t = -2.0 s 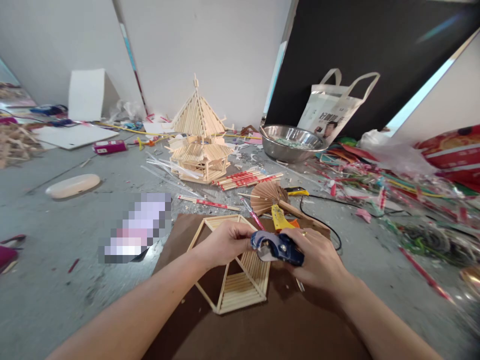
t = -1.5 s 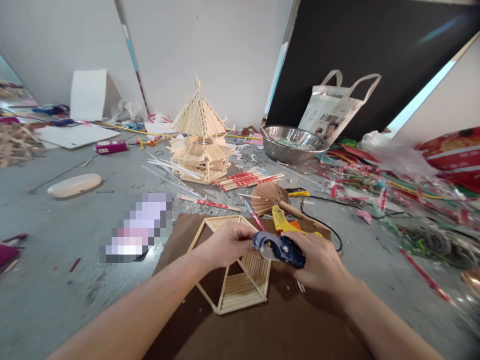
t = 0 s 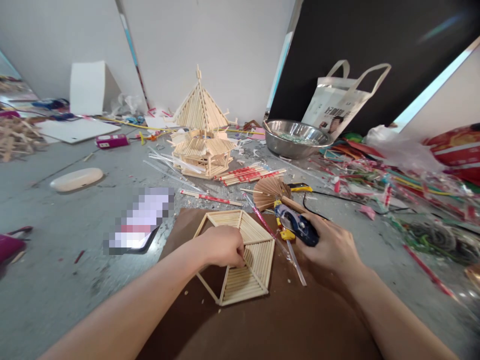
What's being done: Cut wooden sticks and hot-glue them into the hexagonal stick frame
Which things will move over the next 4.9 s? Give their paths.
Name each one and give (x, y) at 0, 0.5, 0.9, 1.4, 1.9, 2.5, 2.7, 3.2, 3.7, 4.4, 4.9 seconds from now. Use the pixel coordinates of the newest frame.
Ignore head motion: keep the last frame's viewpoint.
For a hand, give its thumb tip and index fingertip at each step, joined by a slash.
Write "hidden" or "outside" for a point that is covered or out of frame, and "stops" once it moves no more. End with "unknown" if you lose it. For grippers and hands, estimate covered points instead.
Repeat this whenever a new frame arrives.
blue-handled cutting pliers: (299, 225) (298, 227) (296, 228) (296, 229) (291, 231) (282, 246) stops
short wooden stick piece: (245, 263) (244, 262) (245, 263) (245, 263) (247, 265) (255, 238) stops
left hand: (244, 264)/(237, 263) (245, 270)/(235, 263) (246, 269)/(235, 264) (240, 266)/(237, 265) (244, 269)/(241, 266) (266, 246)/(268, 251) (266, 247)/(268, 252) (265, 247)/(270, 252) (265, 246)/(269, 251) (266, 248)/(270, 252) (266, 251)/(271, 253)
right hand: (301, 234)/(298, 220) (298, 236)/(295, 218) (297, 237)/(294, 220) (296, 237)/(293, 219) (292, 240)/(290, 222) (285, 253)/(281, 234) (284, 255)/(281, 236) (283, 255)/(281, 236) (284, 257)/(280, 237) (285, 257)/(280, 239) (287, 257)/(282, 243)

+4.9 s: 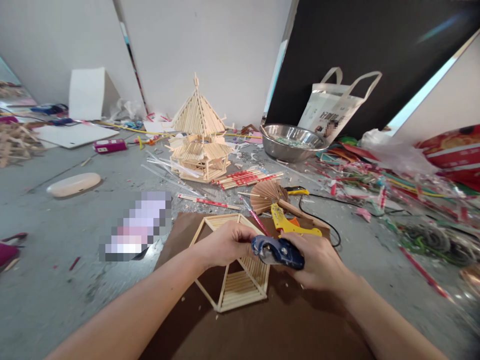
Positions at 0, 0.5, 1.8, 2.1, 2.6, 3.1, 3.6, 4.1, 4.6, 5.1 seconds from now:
blue-handled cutting pliers: (280, 252) (279, 251) (296, 229) (294, 230) (294, 231) (294, 232) (295, 230) (332, 209) (343, 214) (344, 218)
short wooden stick piece: (251, 243) (250, 242) (239, 267) (239, 267) (239, 266) (239, 267) (240, 266) hidden hidden hidden
left hand: (263, 255)/(267, 256) (261, 256)/(264, 256) (237, 271)/(235, 269) (237, 271)/(234, 268) (237, 271)/(234, 268) (238, 271)/(235, 267) (238, 272)/(233, 267) (238, 271)/(234, 269) (239, 273)/(235, 265) (239, 273)/(236, 265)
right hand: (284, 260)/(279, 246) (283, 260)/(281, 250) (296, 238)/(294, 222) (295, 239)/(292, 222) (294, 240)/(291, 223) (294, 239)/(290, 222) (295, 239)/(292, 221) (323, 213)/(336, 197) (331, 220)/(350, 216) (334, 220)/(358, 221)

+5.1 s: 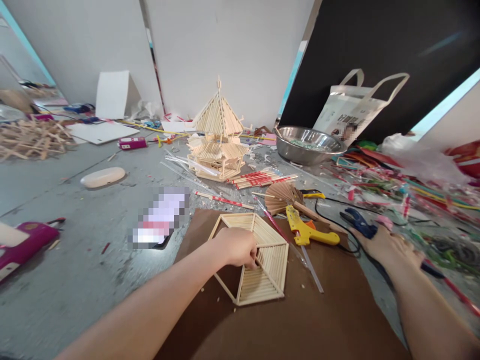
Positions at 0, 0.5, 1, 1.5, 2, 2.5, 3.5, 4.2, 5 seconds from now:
yellow hot glue gun: (301, 229) (301, 229) (301, 229) (297, 228) (295, 228) (303, 218) (361, 209) (331, 246) (322, 249)
short wooden stick piece: hidden hidden hidden hidden hidden hidden (265, 216) (258, 209) (262, 211)
left hand: (256, 271)/(251, 263) (255, 270)/(252, 264) (255, 274)/(251, 265) (254, 270)/(252, 265) (256, 271)/(252, 265) (256, 271)/(255, 265) (271, 218)/(265, 227) (260, 207)/(252, 217) (263, 210)/(256, 219)
right hand: (353, 226)/(379, 229) (361, 217)/(379, 219) unknown

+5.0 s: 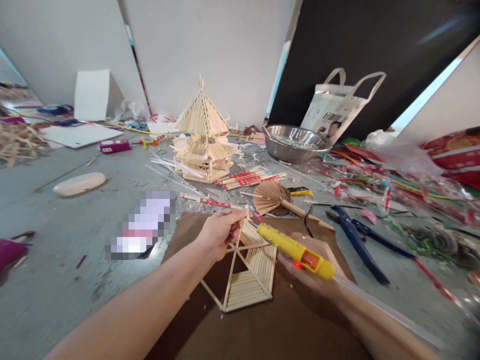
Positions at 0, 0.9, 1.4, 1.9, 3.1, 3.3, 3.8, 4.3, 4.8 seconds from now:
yellow hot glue gun: (299, 252) (299, 252) (312, 235) (306, 236) (314, 213) (303, 212) (296, 208) (285, 218) (285, 219)
short wooden stick piece: (247, 212) (248, 213) (252, 218) (253, 219) (251, 250) (249, 259) (247, 265) (244, 267) (242, 267)
left hand: (249, 211)/(242, 220) (250, 212)/(245, 220) (254, 219)/(250, 227) (254, 221)/(253, 226) (250, 250)/(246, 252) (248, 261)/(244, 263) (248, 265)/(242, 266) (244, 268)/(240, 268) (242, 271)/(243, 269)
right hand: (280, 256)/(295, 264) (281, 256)/(294, 264) (292, 244)/(298, 256) (289, 245)/(286, 247) (303, 223)/(308, 216) (298, 222)/(306, 211) (298, 215)/(294, 203) (305, 226)/(290, 208) (305, 226)/(291, 211)

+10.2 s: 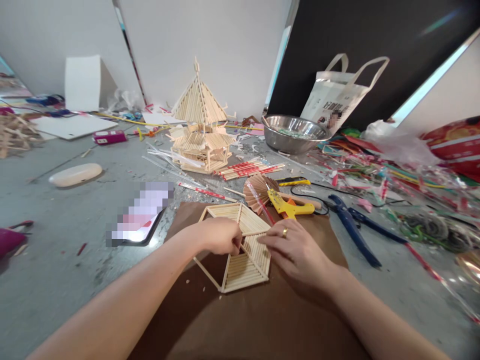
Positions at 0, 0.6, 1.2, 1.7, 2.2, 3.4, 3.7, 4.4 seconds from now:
left hand: (237, 253)/(237, 252) (226, 251)/(219, 261) (228, 252)/(223, 265) (226, 252)/(222, 266) (229, 253)/(223, 264) (236, 226)/(229, 230) (222, 215)/(221, 217) (235, 194)/(236, 188)
right hand: (269, 246)/(255, 241) (241, 253)/(237, 258) (238, 252)/(235, 257) (238, 252)/(234, 256) (239, 253)/(235, 257) (301, 218)/(291, 206) (300, 217)/(294, 202) (302, 217)/(297, 204)

